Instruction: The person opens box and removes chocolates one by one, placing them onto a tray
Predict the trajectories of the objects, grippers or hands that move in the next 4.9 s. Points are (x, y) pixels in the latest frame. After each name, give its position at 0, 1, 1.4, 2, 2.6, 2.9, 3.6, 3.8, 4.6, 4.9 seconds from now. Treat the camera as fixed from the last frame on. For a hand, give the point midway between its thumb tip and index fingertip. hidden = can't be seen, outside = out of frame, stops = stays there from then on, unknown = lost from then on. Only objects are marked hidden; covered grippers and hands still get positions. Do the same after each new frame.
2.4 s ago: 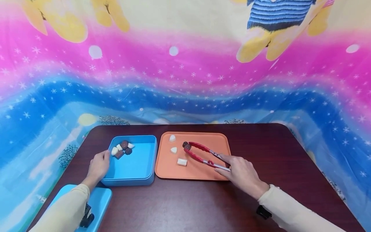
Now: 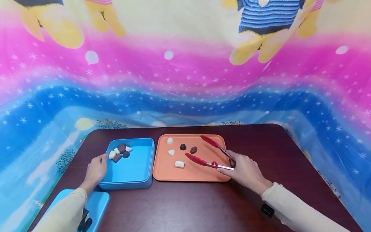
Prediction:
red-tipped metal tongs: (214, 157) (188, 156) (172, 160) (157, 162) (145, 157) (143, 154) stops
right hand: (224, 161) (197, 161) (182, 165) (165, 164) (155, 162) (153, 158) (151, 157) (151, 158) stops

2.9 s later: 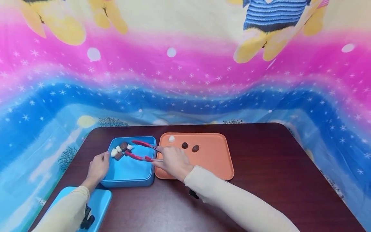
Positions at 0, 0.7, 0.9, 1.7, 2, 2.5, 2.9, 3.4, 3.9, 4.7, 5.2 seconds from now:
red-tipped metal tongs: (146, 152) (144, 150) (144, 150) (143, 151) (143, 151) (142, 152) (141, 153) (145, 156) (153, 159) (169, 161) (182, 161)
white cone-shaped chocolate: (130, 147) (130, 147) (130, 147) (130, 146) (129, 145) (125, 145) (122, 146) (124, 147) (131, 150) (144, 150) (158, 149)
right hand: (156, 157) (153, 155) (153, 156) (152, 159) (152, 158) (151, 158) (151, 159) (155, 161) (163, 165) (180, 167) (194, 168)

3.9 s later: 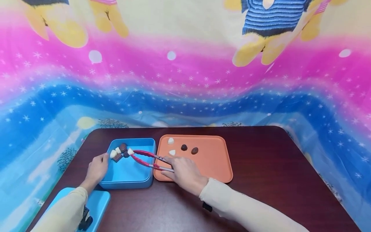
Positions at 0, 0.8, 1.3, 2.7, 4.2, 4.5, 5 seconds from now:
red-tipped metal tongs: (152, 160) (168, 163) (181, 163) (211, 159) (218, 153) (219, 154) (220, 152)
white cone-shaped chocolate: (130, 151) (144, 152) (157, 151) (187, 143) (197, 140) (198, 140) (194, 140)
right hand: (162, 166) (179, 169) (193, 170) (220, 164) (224, 159) (226, 159) (229, 158)

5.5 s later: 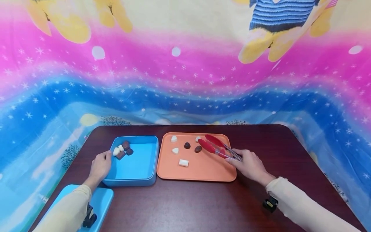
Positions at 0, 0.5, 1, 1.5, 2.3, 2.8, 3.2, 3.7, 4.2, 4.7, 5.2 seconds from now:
red-tipped metal tongs: (221, 149) (212, 151) (200, 152) (186, 154) (165, 156) (153, 155) (149, 154) (144, 155) (141, 156) stops
right hand: (231, 155) (221, 156) (209, 157) (196, 160) (174, 160) (163, 160) (158, 158) (153, 161) stops

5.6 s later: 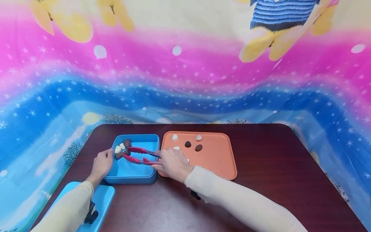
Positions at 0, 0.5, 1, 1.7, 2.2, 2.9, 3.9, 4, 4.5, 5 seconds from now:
red-tipped metal tongs: (145, 157) (151, 157) (163, 156) (180, 157) (195, 161) (210, 163) (226, 166) (227, 166) (228, 165) (222, 163)
round dark chocolate: (127, 152) (131, 151) (142, 150) (157, 149) (172, 152) (187, 153) (205, 155) stops
right hand: (154, 161) (161, 164) (172, 161) (190, 162) (204, 166) (220, 169) (237, 172) (237, 172) (236, 171) (231, 169)

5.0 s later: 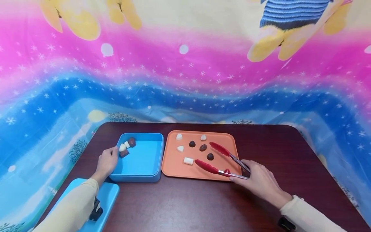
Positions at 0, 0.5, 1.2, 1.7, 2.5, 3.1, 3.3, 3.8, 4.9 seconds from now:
red-tipped metal tongs: (227, 164) (215, 161) (195, 158) (182, 157) (163, 155) (152, 151) (150, 149) (147, 147) (147, 146)
right hand: (236, 170) (224, 166) (204, 165) (191, 161) (173, 163) (161, 157) (157, 153) stops

